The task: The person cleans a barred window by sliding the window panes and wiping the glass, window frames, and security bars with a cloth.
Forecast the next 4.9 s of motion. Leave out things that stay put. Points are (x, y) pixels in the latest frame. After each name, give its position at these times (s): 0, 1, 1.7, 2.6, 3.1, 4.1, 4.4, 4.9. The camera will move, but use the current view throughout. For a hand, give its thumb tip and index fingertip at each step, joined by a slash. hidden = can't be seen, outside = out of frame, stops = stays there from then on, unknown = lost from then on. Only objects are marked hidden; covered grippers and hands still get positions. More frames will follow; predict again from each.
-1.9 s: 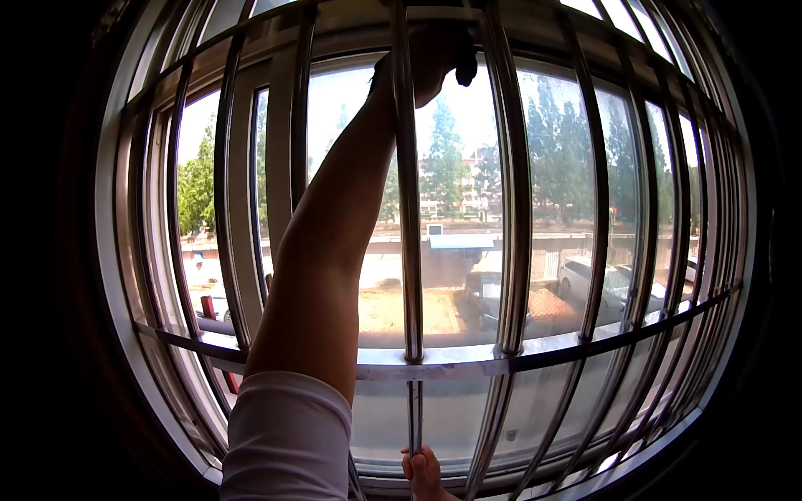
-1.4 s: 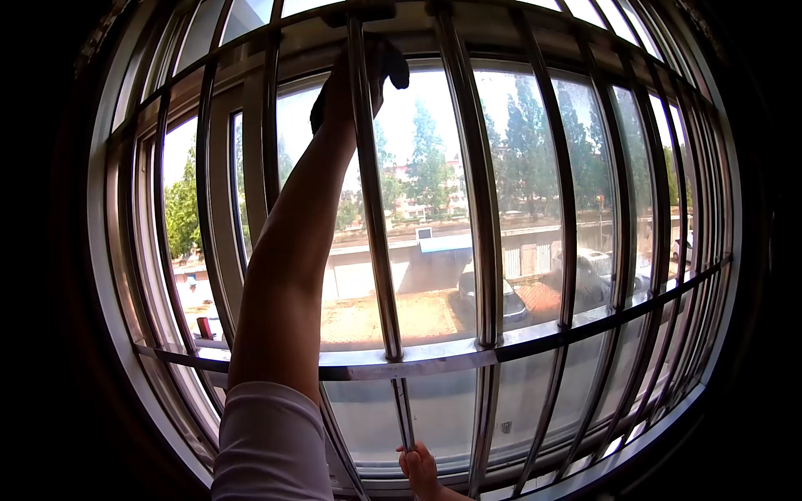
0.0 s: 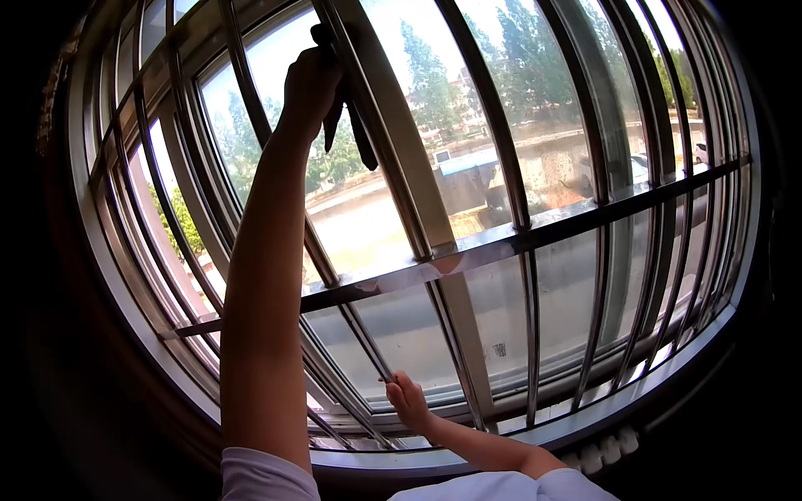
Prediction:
dark brown cloth: (338, 88) (514, 84) outside (393, 2) (491, 70) (546, 218) (584, 199) (517, 276)
left hand: (338, 57)/(337, 67) (383, 160)/(366, 141) (415, 158)/(389, 159) (397, 172)/(388, 162) (395, 170)/(389, 157) (401, 164)/(388, 157) (409, 167)/(391, 161) (410, 164)/(390, 155)
right hand: (387, 384)/(385, 381) (506, 88)/(501, 44) (467, 10)/outside (376, 2)/outside (492, 93)/(476, 69) (557, 244)/(552, 214) (572, 201)/(590, 190) (518, 265)/(519, 250)

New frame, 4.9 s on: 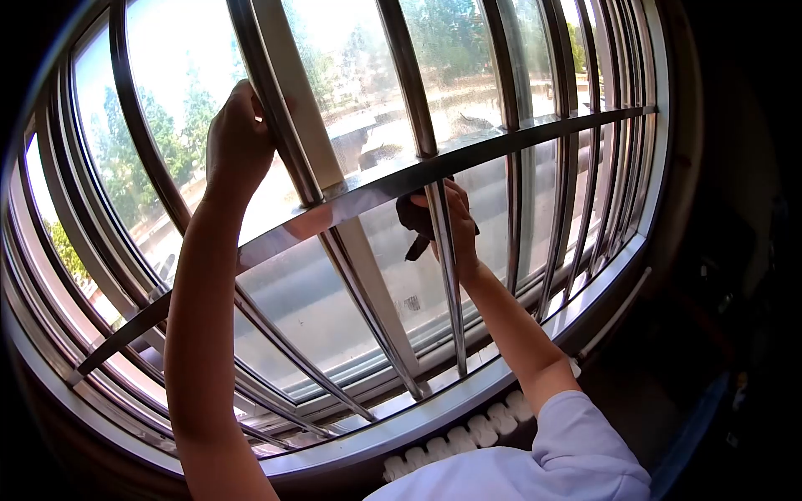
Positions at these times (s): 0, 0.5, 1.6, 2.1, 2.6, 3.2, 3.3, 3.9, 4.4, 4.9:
dark brown cloth: (420, 218) (412, 235) (353, 384) (313, 426) (270, 350) (311, 280) (309, 315) (311, 255) (316, 379) (211, 302)
left hand: (289, 102)/(267, 97) (291, 103)/(264, 104) (218, 216)/(204, 193) (298, 418)/(266, 412) (296, 342)/(265, 334) (329, 302)/(330, 278) (325, 321)/(327, 304) (335, 287)/(340, 264) (332, 383)/(337, 374) (236, 283)/(215, 272)
right hand: (419, 206)/(418, 188) (420, 246)/(401, 240) (358, 391)/(351, 375) (277, 408)/(273, 386) (352, 336)/(342, 326) (360, 321)/(371, 278) stops

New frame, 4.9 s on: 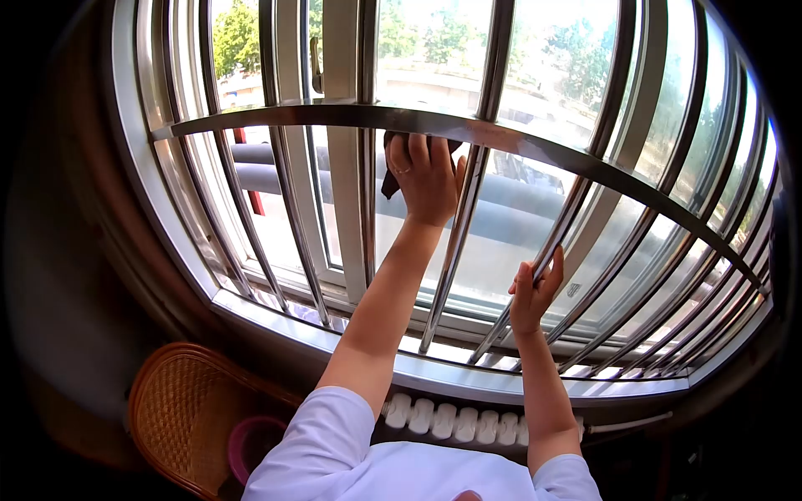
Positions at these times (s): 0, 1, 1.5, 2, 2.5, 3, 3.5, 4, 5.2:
dark brown cloth: (411, 153) outside outside outside (545, 33) outside outside (657, 10) (585, 237)
left hand: (448, 156)/(441, 132) outside (551, 4)/outside outside (539, 77)/(577, 75) (526, 14)/(553, 3) unknown
right hand: (522, 266)/(556, 243) (514, 270)/(543, 243) (508, 274)/(536, 250) (511, 272)/(539, 246) (549, 272)/(543, 244) (580, 258)/(601, 243) (585, 325)/(582, 321) (656, 330)/(658, 319) (606, 332)/(605, 321)

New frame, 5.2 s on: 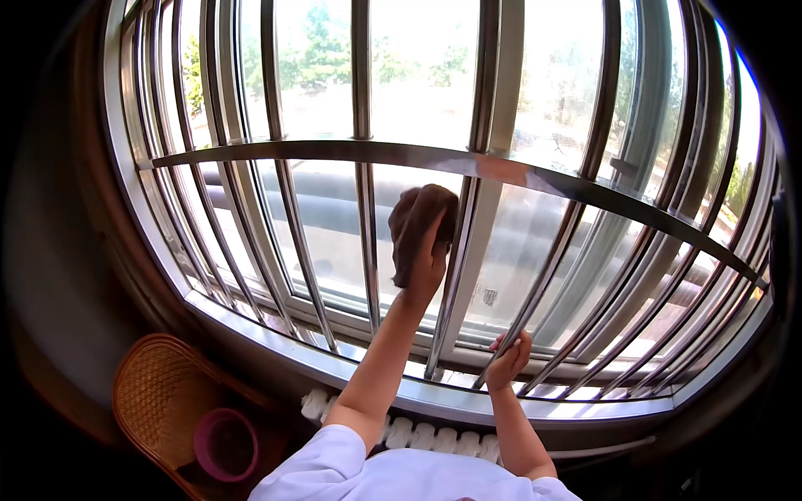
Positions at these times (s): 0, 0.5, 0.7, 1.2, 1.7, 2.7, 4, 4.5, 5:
dark brown cloth: (420, 225) (418, 268) (407, 321) (410, 310) (398, 359) (465, 353) (443, 368) (408, 366) (426, 375)
left hand: (440, 229)/(442, 207) (439, 258)/(440, 242) (429, 306)/(430, 303) (436, 309)/(443, 301) (416, 356)/(410, 352) (470, 370)/(486, 358) (454, 386)/(455, 379) (423, 386)/(428, 374) (446, 393)/(447, 386)

